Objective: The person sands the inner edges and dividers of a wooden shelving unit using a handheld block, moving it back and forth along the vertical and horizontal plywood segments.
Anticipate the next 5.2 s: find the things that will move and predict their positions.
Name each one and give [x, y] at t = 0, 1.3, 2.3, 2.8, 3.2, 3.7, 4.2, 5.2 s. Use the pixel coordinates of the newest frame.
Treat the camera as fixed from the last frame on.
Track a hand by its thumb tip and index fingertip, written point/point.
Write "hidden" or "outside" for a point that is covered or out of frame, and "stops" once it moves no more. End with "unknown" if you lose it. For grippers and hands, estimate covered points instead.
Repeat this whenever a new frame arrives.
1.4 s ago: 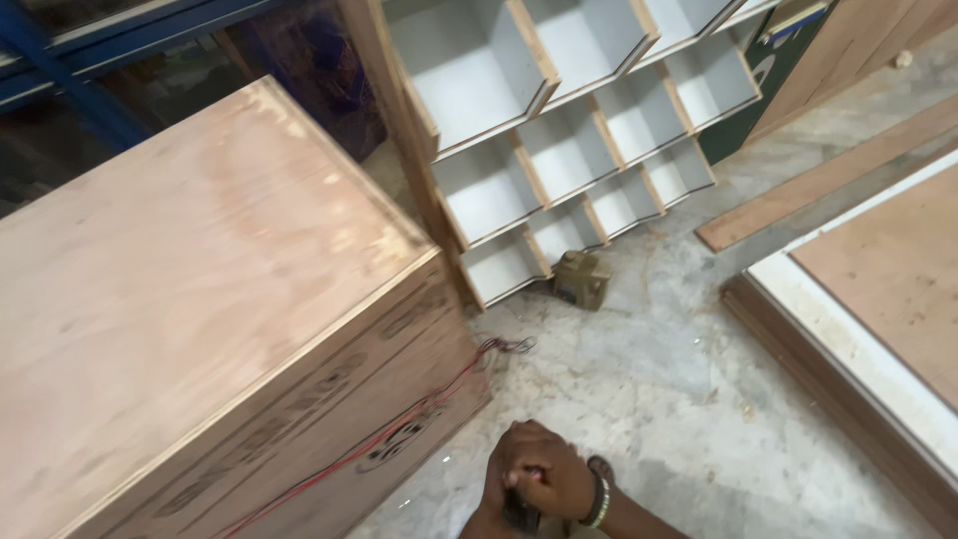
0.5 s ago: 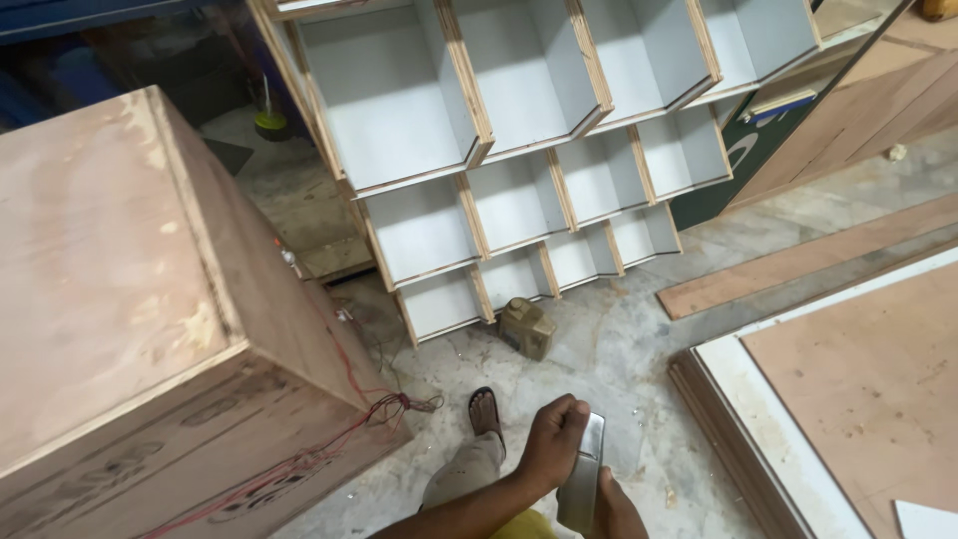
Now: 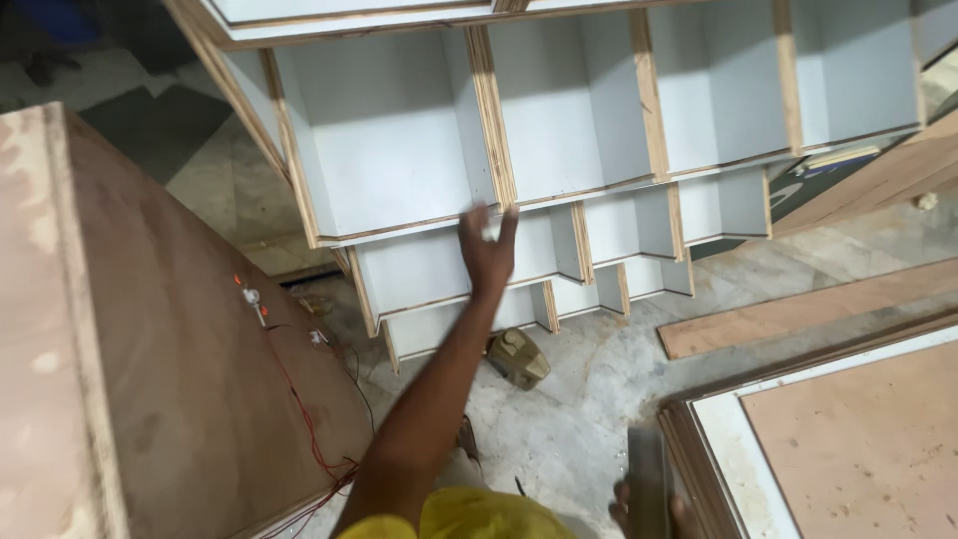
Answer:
small metal hand plane with red knob: [647, 479] [497, 216] [493, 211] [493, 183] [493, 172] [477, 84] [489, 143] [488, 187]
left hand: [518, 213]/[486, 208] [491, 187]/[433, 175] [499, 163]/[435, 142] [503, 155]/[450, 152] [496, 133]/[453, 138] [480, 51]/[465, 59] [492, 83]/[437, 80] [497, 140]/[432, 131]
right hand: [675, 495]/[636, 451] [490, 233]/[496, 218] [486, 239]/[489, 220] [482, 205]/[495, 190] [483, 197]/[492, 184] [463, 101]/[474, 92] [474, 158]/[486, 146] [476, 199]/[487, 189]

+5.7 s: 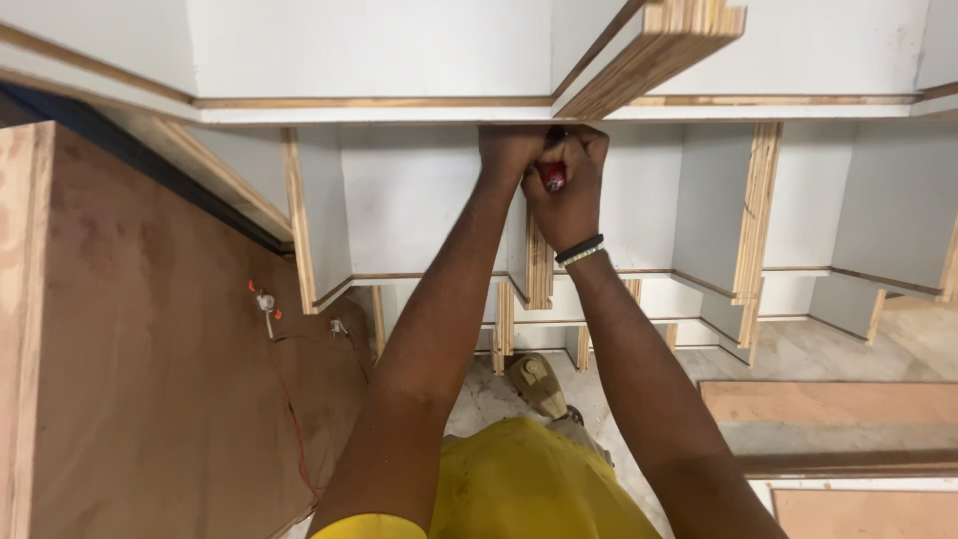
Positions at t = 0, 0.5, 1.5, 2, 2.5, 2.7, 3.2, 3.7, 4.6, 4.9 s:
small metal hand plane with red knob: [552, 154] [548, 168] [532, 278] [533, 141] [622, 353] [587, 389] [540, 413] [465, 381] [471, 381] [455, 380]
left hand: [556, 108]/[541, 104] [520, 274]/[513, 251] [503, 277]/[549, 276] [508, 271]/[543, 292] [534, 375]/[548, 377] [573, 389]/[574, 365] [539, 375]/[558, 385] [449, 368]/[455, 368] [445, 373]/[458, 379] [423, 386]/[431, 389]
right hand: [531, 174]/[546, 168] [539, 193]/[546, 182] [521, 285]/[528, 275] [516, 150]/[529, 142] [662, 332]/[609, 323] [637, 363]/[592, 368] [560, 421]/[550, 397] [506, 376]/[497, 367] [488, 365]/[478, 359] [486, 371]/[473, 365]

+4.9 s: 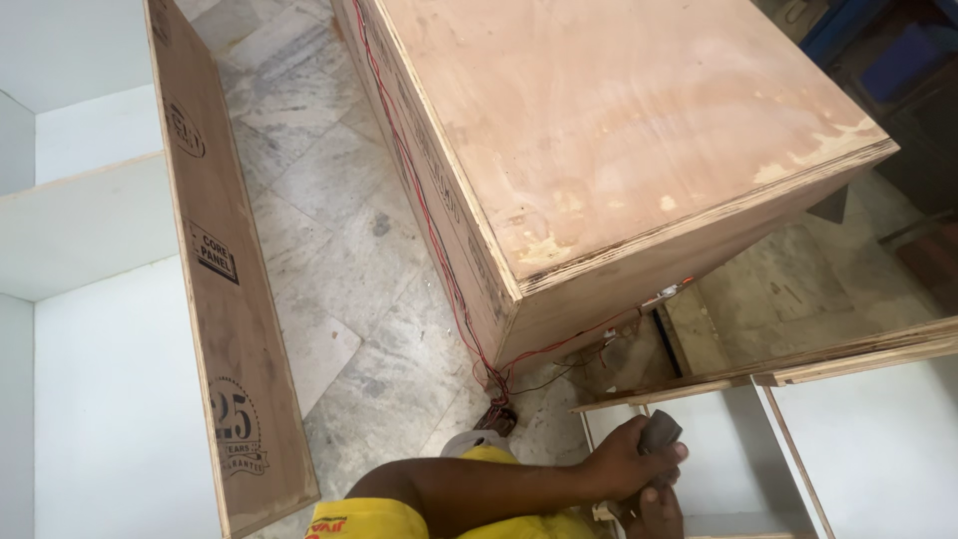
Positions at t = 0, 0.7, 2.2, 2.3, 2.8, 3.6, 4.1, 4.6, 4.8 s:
small metal hand plane with red knob: [653, 457] [656, 495] [619, 491] [619, 500] outside outside outside outside outside
left hand: [679, 446]/[666, 448] [674, 464]/[678, 466] [655, 501]/[654, 478] [654, 522]/[654, 493] outside outside outside outside outside
right hand: [653, 481]/[643, 457] [671, 506]/[658, 474] [628, 531]/[621, 511] [622, 536]/[616, 518] outside outside outside outside outside

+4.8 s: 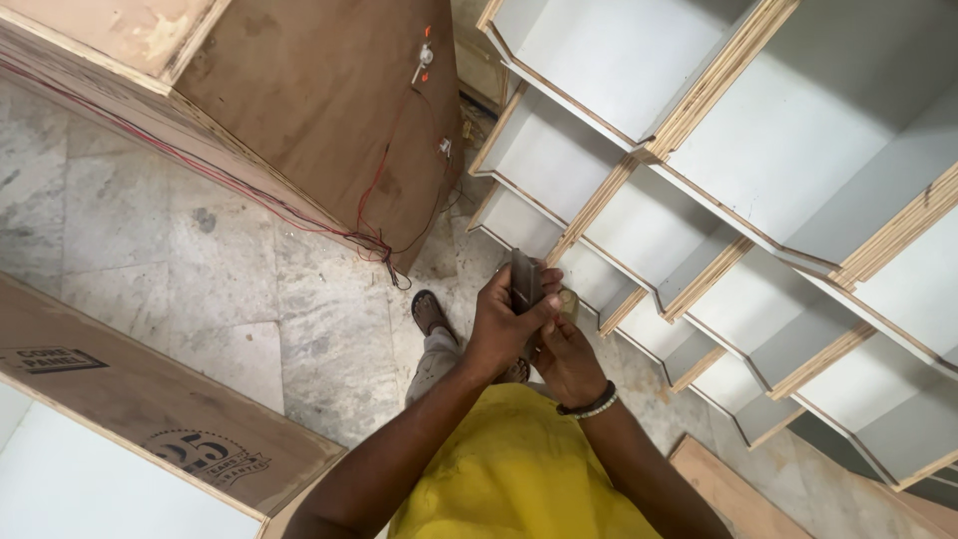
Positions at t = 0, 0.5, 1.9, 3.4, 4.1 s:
left hand: [553, 299]/[545, 269] [554, 291]/[543, 264] [552, 291]/[538, 269] [538, 293]/[524, 271] [545, 297]/[532, 287]

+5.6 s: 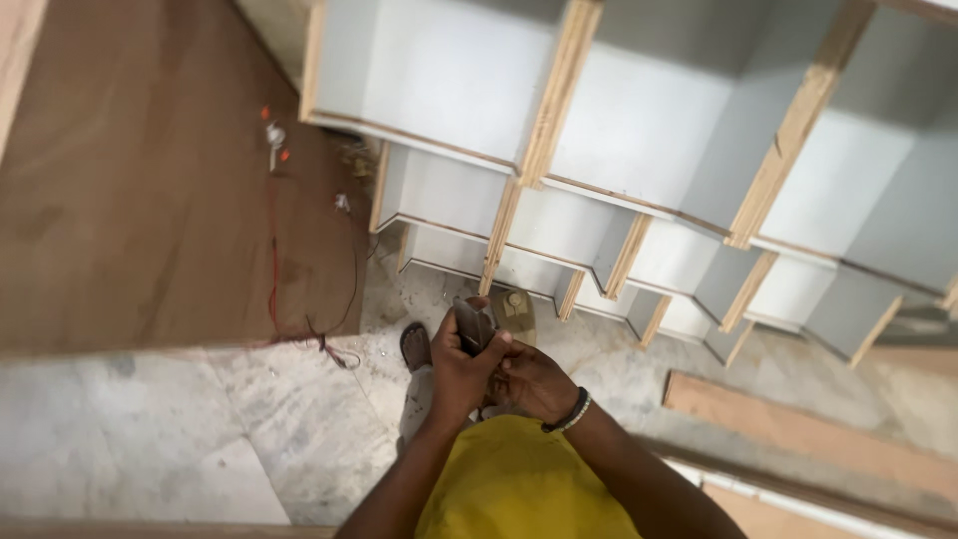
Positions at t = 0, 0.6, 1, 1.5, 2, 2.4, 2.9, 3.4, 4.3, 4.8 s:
small metal hand plane with red knob: [474, 332] [471, 277] [440, 243] [482, 261] [615, 296] [680, 304] [694, 315] [683, 304] [699, 332] [719, 335]
left hand: [508, 335]/[492, 305] [495, 281]/[490, 253] [426, 215]/[476, 216] [498, 269]/[513, 252] [642, 296]/[654, 275] [723, 325]/[713, 287] [723, 337]/[746, 298] [717, 309]/[725, 280] [726, 336]/[729, 309] [744, 344]/[742, 318]
right hand: [507, 357]/[484, 342] [493, 316]/[479, 305] [443, 292]/[463, 274] [459, 305]/[480, 281] [604, 328]/[564, 330] [700, 343]/[660, 314] [691, 350]/[659, 320] [702, 343]/[671, 318] [710, 360]/[688, 348] [741, 359]/[715, 332]

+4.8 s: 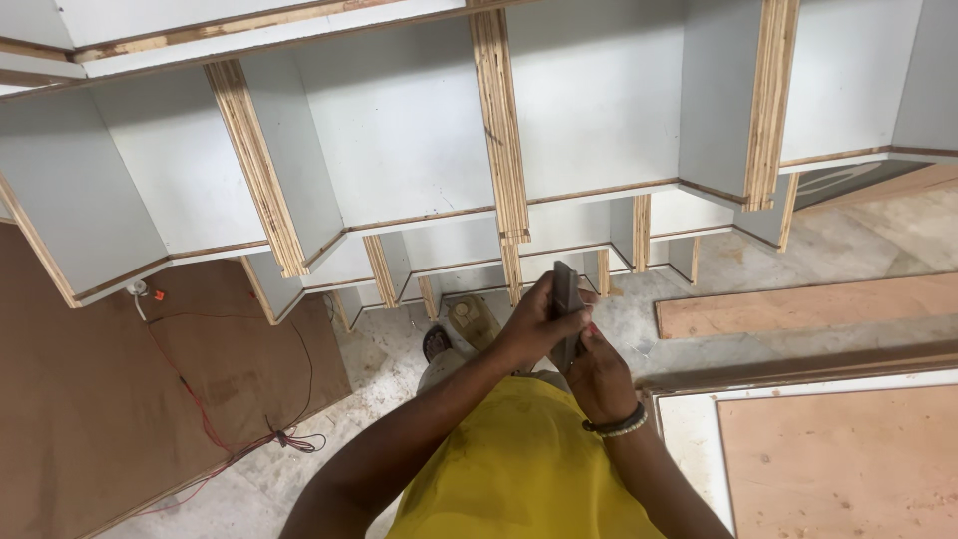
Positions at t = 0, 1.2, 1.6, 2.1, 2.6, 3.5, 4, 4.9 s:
small metal hand plane with red knob: [566, 314] [588, 325] [604, 261] [540, 202] [507, 194] [500, 109] [507, 200] [504, 178]
left hand: [586, 317]/[582, 287] [546, 267]/[514, 228] [549, 175]/[500, 126] [504, 198]/[483, 157] [563, 246]/[570, 232] [562, 134]/[571, 120] [565, 295]/[560, 255] [557, 253]/[547, 241]
right hand: [591, 332]/[569, 308] [614, 336]/[583, 319] [632, 268]/[607, 258] [535, 221]/[545, 193] [503, 238]/[531, 206] [499, 154]/[518, 134] [497, 205]/[523, 183] [503, 184]/[524, 173]

